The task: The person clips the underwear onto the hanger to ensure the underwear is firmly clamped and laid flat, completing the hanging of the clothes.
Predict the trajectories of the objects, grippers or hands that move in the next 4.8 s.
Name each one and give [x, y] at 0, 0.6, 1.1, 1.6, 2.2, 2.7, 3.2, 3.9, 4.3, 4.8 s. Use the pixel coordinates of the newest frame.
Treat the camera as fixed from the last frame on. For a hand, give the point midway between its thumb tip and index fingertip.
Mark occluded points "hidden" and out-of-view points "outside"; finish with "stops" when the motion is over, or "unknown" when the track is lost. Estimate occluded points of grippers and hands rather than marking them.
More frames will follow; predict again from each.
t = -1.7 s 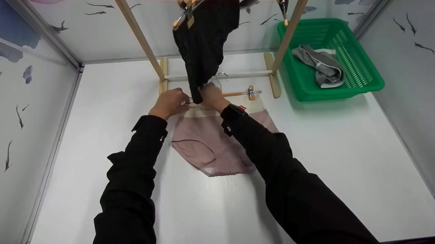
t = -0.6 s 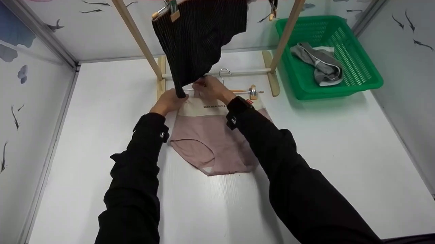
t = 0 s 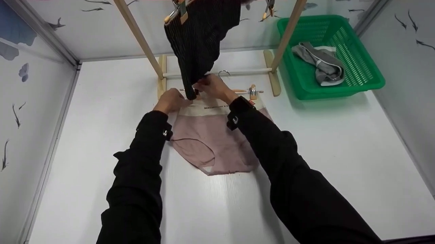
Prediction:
left hand: [192, 104] [194, 102] [196, 100] [194, 95] [193, 93] [192, 91] unknown
right hand: [199, 88] [202, 88] [206, 87] [199, 86] [198, 88] [217, 87] [253, 88] [258, 100] [259, 97] [255, 94]

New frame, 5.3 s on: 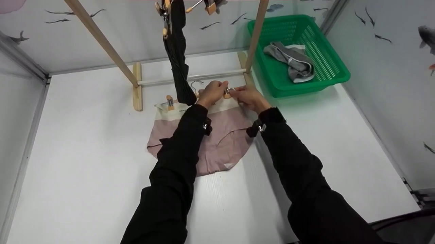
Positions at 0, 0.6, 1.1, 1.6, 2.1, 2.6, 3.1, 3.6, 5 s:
wooden clip hanger: [198, 97] [198, 95] [197, 95] [196, 96] [196, 96] [195, 96] [195, 96] [196, 96] [197, 106]
left hand: [230, 89] [228, 83] [229, 80] [228, 82] [229, 85] [227, 88] [208, 92] [195, 102] [193, 112]
right hand: [234, 93] [235, 95] [235, 95] [235, 92] [234, 92] [235, 92] [236, 91] [225, 103] [223, 112]

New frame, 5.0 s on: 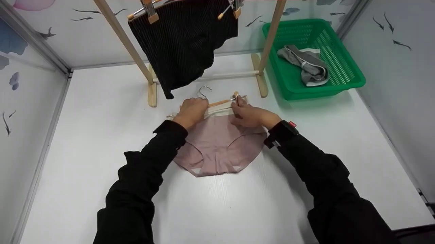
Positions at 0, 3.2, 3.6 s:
pink underwear with cream waistband: [216, 138] [137, 50] hidden
right hand: [234, 112] [134, 87] unknown

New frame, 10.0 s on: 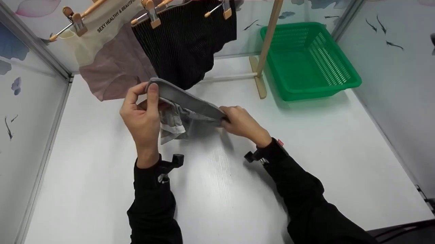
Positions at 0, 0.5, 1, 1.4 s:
gray boxer briefs: [185, 110] [208, 106] [218, 110] [227, 116]
left hand: [160, 87] [156, 88] [168, 93] [180, 112]
right hand: [226, 120] [258, 91] [273, 85] [280, 86]

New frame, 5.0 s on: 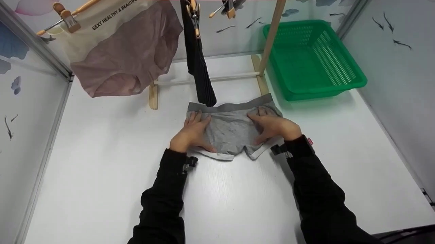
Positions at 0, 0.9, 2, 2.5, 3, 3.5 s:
left hand: [217, 133] [227, 140] [241, 143] [230, 149] [220, 142] [227, 105]
right hand: [254, 129] [253, 127] [253, 104] [249, 32] [220, 29] [226, 25]

